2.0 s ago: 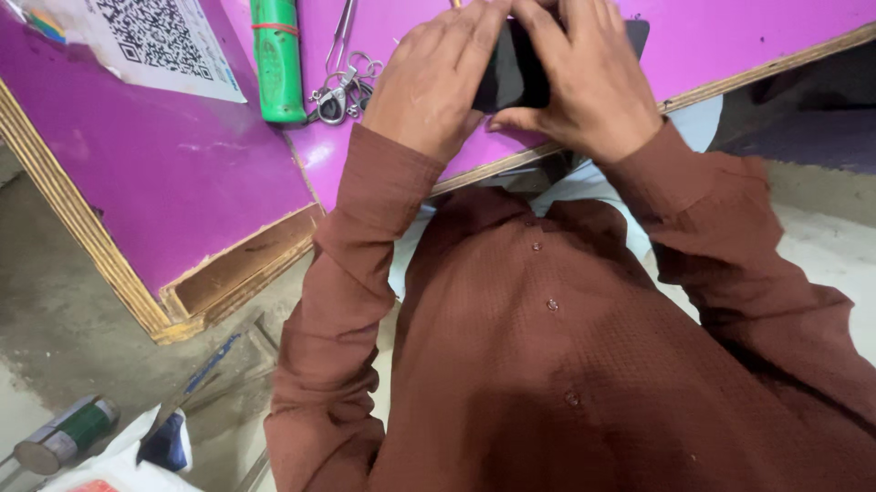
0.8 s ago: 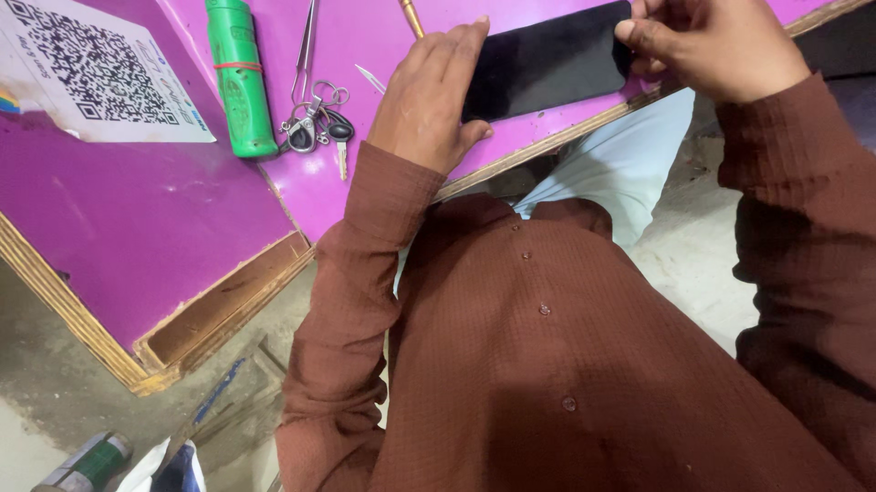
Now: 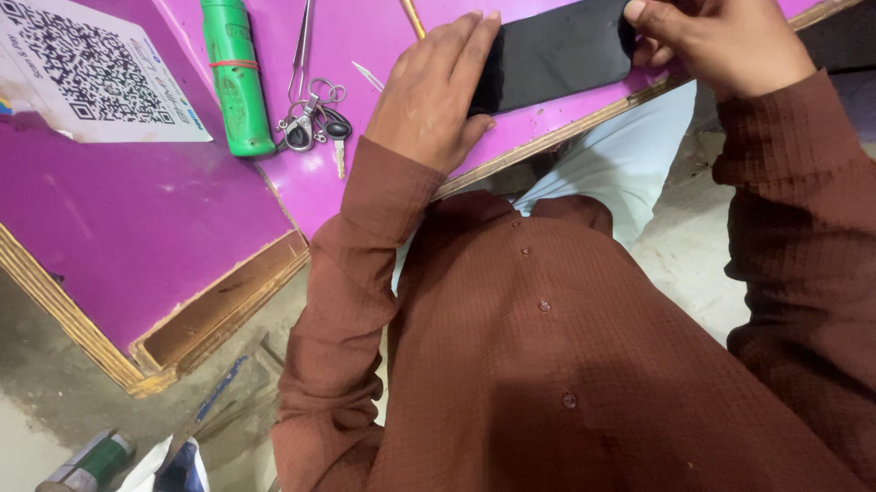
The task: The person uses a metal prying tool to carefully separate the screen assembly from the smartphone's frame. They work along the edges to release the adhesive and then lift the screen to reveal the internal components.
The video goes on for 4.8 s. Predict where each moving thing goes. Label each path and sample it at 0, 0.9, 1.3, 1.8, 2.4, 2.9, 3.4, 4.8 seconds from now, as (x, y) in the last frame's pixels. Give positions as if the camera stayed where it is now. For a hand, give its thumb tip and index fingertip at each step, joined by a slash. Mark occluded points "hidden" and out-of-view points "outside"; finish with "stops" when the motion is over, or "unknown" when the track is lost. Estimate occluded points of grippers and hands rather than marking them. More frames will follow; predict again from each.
smartphone screen assembly: (550, 57) (549, 57) (549, 57) (559, 54) (556, 48) (560, 56) (556, 60) (588, 2)
smartphone frame with metal midplate: (550, 63) (549, 60) (549, 60) (559, 58) (561, 41) (567, 36) (565, 33) (624, 32)
left hand: (488, 122)/(494, 16) (474, 119)/(490, 22) (491, 126)/(489, 16) (508, 112)/outside (494, 79)/(525, 10) (505, 56)/(523, 0) (506, 19)/(508, 1) (525, 166)/(467, 21)
right hand: (637, 10)/(638, 21) (628, 35)/(645, 34) (624, 40)/(646, 31) (627, 48)/(630, 8) outside (584, 23)/(578, 1) (581, 39)/(584, 25) (584, 143)/outside

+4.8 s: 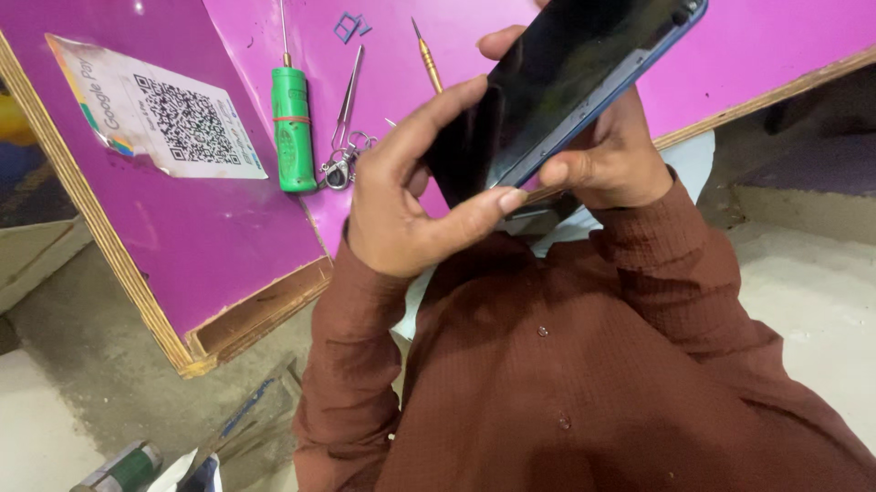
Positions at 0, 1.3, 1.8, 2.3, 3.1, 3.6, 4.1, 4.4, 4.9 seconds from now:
smartphone screen assembly: (554, 82) (597, 131) (573, 156) (553, 161) (505, 151) (492, 149) (467, 142) (459, 135) (458, 115)
smartphone frame with metal midplate: (582, 104) (615, 136) (592, 157) (575, 161) (569, 158) (569, 164) (585, 163) (612, 167) (629, 160)
left hand: (508, 199)/(468, 91) (489, 239)/(501, 197) (505, 268)/(499, 233) (473, 287)/(484, 242) (422, 229)/(426, 205) (421, 232)/(404, 203) (424, 223)/(419, 206) (438, 226)/(384, 189) (423, 200)/(376, 152)
right hand: (549, 182)/(520, 24) (629, 183)/(546, 55) (631, 192)/(515, 85) (607, 205)/(505, 100) (597, 192)/(524, 85) (604, 217)/(532, 80) (614, 225)/(564, 119) (616, 236)/(564, 134) (634, 235)/(619, 138)

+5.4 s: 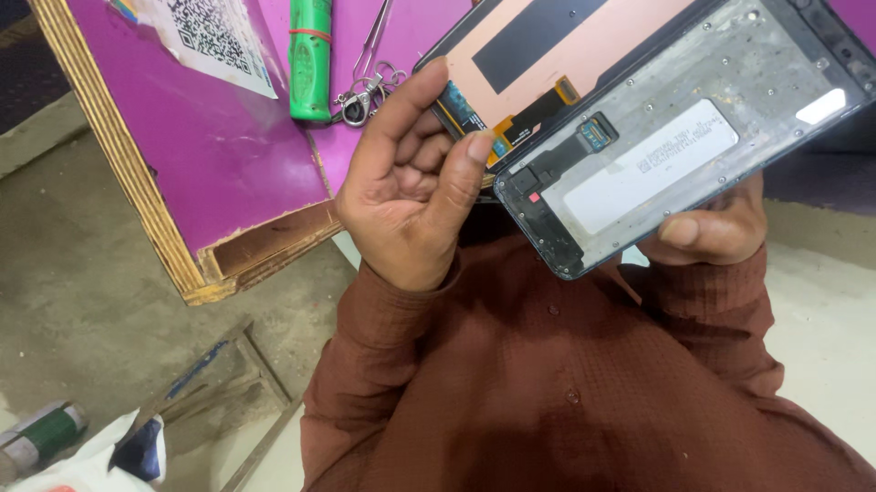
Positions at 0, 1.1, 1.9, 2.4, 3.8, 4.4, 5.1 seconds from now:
smartphone screen assembly: (547, 52) (587, 61) (529, 117) (508, 100) (554, 69) (530, 48) (512, 36)
smartphone frame with metal midplate: (673, 134) (676, 155) (644, 148) (625, 126) (639, 77) (616, 52) (592, 50)
left hand: (477, 144)/(437, 78) (479, 166)/(444, 99) (488, 176)/(486, 138) (475, 162)/(472, 131) (528, 112)/(516, 59) (505, 72)/(501, 28) (471, 71)/(488, 19)
right hand: (662, 211)/(667, 80) (654, 220)/(675, 95) (653, 192)/(626, 109) (656, 190)/(628, 92) (654, 115)/(657, 41) (634, 103)/outside (607, 110)/(643, 19)

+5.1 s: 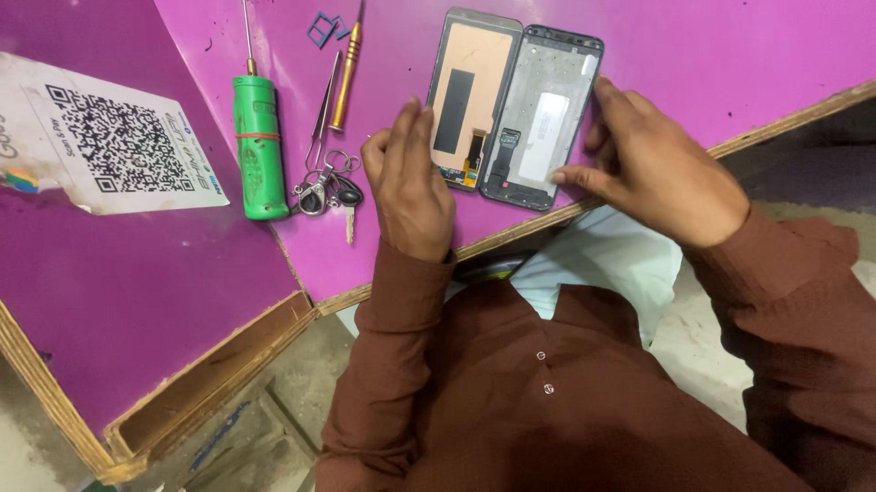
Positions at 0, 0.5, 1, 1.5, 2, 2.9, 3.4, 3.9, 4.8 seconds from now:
smartphone screen assembly: (468, 98) (462, 107) (461, 95) (465, 91) (457, 81) stops
gold precision screwdriver: (348, 71) (348, 71) (348, 71) (348, 71) (348, 71) (344, 64) (339, 64) (279, 82) (339, 90)
left hand: (421, 157)/(426, 111) (479, 212)/(478, 178) (459, 201)/(460, 180) (461, 204)/(458, 184) (301, 166)/(286, 146) (342, 94)/(317, 88) (312, 100)/(312, 87) (289, 86)/(271, 60) (322, 106)/(235, 59)
right hand: (564, 177)/(588, 83) (580, 112)/(590, 50) (585, 123)/(601, 47) (588, 114)/(603, 56) (591, 116)/(600, 70) (594, 117)/(599, 70) (593, 116)/(597, 66) (596, 107)/(602, 58) (589, 112)/(593, 60)

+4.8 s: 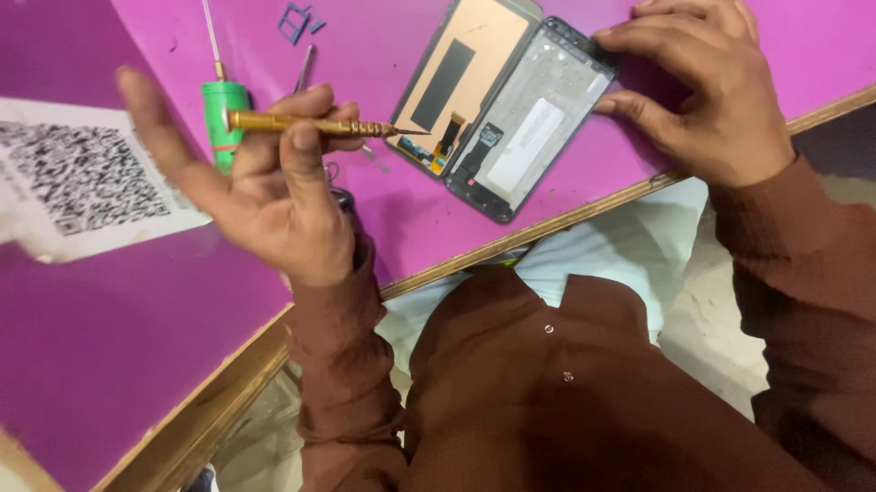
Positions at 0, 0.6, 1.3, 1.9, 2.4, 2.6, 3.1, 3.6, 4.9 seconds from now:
gold precision screwdriver: (318, 124) (453, 98) (456, 99) (485, 91) hidden hidden hidden hidden hidden
left hand: (302, 133)/(195, 86) (469, 113)/(426, 62) (475, 118)/(439, 67) (488, 101)/(491, 56) (520, 105)/(516, 68) (511, 106)/(525, 63) (519, 97)/(506, 63) (545, 105)/(544, 69) (503, 86)/(531, 41)
right hand: (607, 111)/(614, 51) (593, 116)/(603, 64) (587, 115)/(596, 63) (599, 112)/(608, 58) (603, 112)/(613, 67) (603, 110)/(612, 67) (604, 108)/(614, 66) stops

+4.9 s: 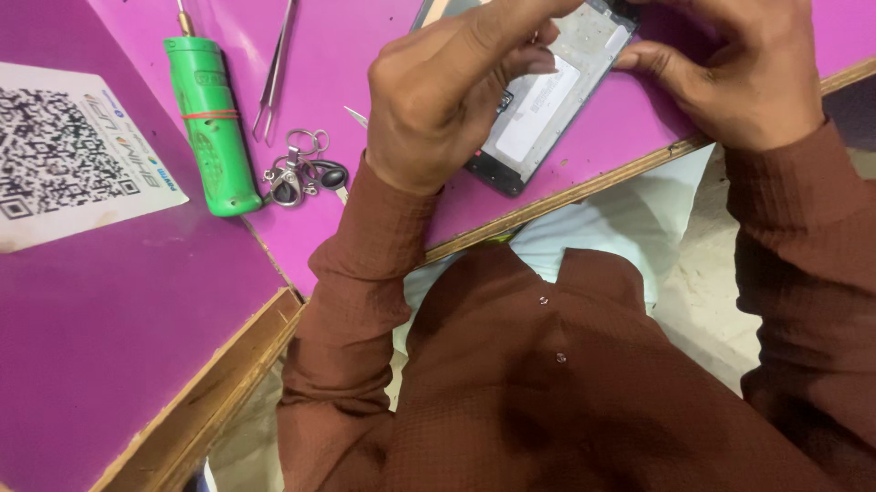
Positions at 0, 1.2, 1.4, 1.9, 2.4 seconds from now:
gold precision screwdriver: hidden hidden hidden (574, 29) (544, 50)
left hand: (527, 46)/outside (580, 47)/outside (555, 48)/outside (565, 52)/(576, 6) (554, 41)/(558, 14)
right hand: (634, 65)/(649, 19) (633, 59)/(650, 4) (621, 75)/(634, 20) (561, 67)/(560, 62) (566, 61)/(559, 59)

